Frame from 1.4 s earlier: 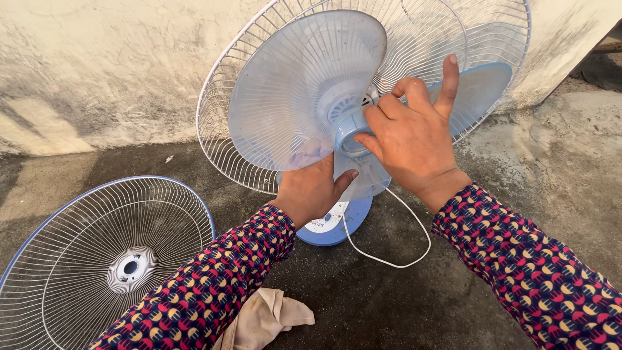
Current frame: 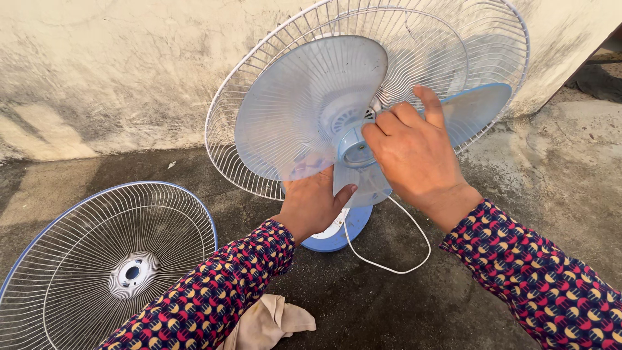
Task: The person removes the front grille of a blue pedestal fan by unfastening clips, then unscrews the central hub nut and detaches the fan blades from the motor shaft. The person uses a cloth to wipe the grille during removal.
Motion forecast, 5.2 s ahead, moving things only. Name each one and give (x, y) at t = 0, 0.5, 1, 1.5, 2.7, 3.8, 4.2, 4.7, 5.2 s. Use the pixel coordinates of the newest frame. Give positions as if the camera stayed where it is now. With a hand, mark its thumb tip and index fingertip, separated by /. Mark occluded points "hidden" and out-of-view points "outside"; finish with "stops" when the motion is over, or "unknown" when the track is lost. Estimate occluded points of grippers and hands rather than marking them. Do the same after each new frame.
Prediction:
translucent blue three-blade fan propeller: (357, 144) (355, 141) (357, 142) (356, 138) (356, 140) (353, 135) (358, 132) stops
left hand: (354, 187)/(330, 155) (312, 167)/(301, 140) (331, 186)/(322, 140) (361, 148)/(330, 126) (355, 154)/(342, 121) (346, 157)/(322, 122) (341, 177)/(331, 140) (340, 176)/(327, 139) (346, 176)/(327, 141)
right hand: (379, 144)/(374, 139) (409, 130)/(428, 80) (391, 150)/(403, 130) (366, 155)/(384, 129) (368, 154)/(380, 133) (350, 161)/(360, 155) (356, 142)/(361, 154) (363, 138)/(350, 148) (360, 135)/(352, 150)

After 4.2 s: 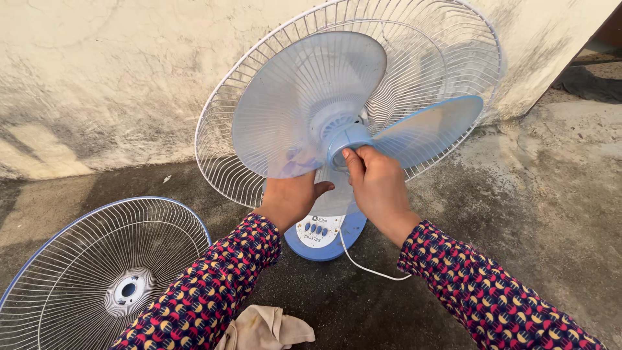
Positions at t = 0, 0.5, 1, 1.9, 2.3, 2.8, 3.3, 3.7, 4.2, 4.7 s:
left hand: (332, 188)/(321, 153) (331, 187)/(318, 152) (338, 187)/(318, 153) (337, 171)/(320, 141) (339, 167)/(319, 141) (335, 168)/(322, 151) (353, 234)/(307, 191) (352, 161)/(377, 114) (339, 175)/(324, 117) (346, 164)/(326, 143)
right hand: (345, 154)/(351, 165) (352, 149)/(341, 159) (349, 147)/(343, 161) (344, 153)/(357, 164) (347, 154)/(351, 169) (348, 150)/(345, 169) (351, 156)/(391, 143) (355, 162)/(361, 160) (347, 151)/(365, 138) (354, 154)/(367, 132)

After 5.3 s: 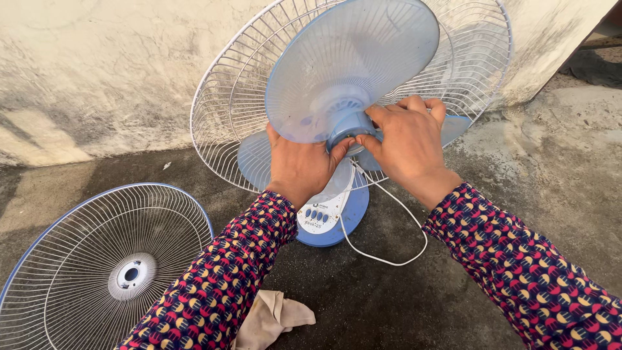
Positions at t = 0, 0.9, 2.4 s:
left hand: (350, 143)/(333, 112) (349, 151)/(326, 124) (343, 156)/(321, 138)
right hand: (359, 138)/(367, 118) (365, 142)/(371, 126) (344, 145)/(368, 128)

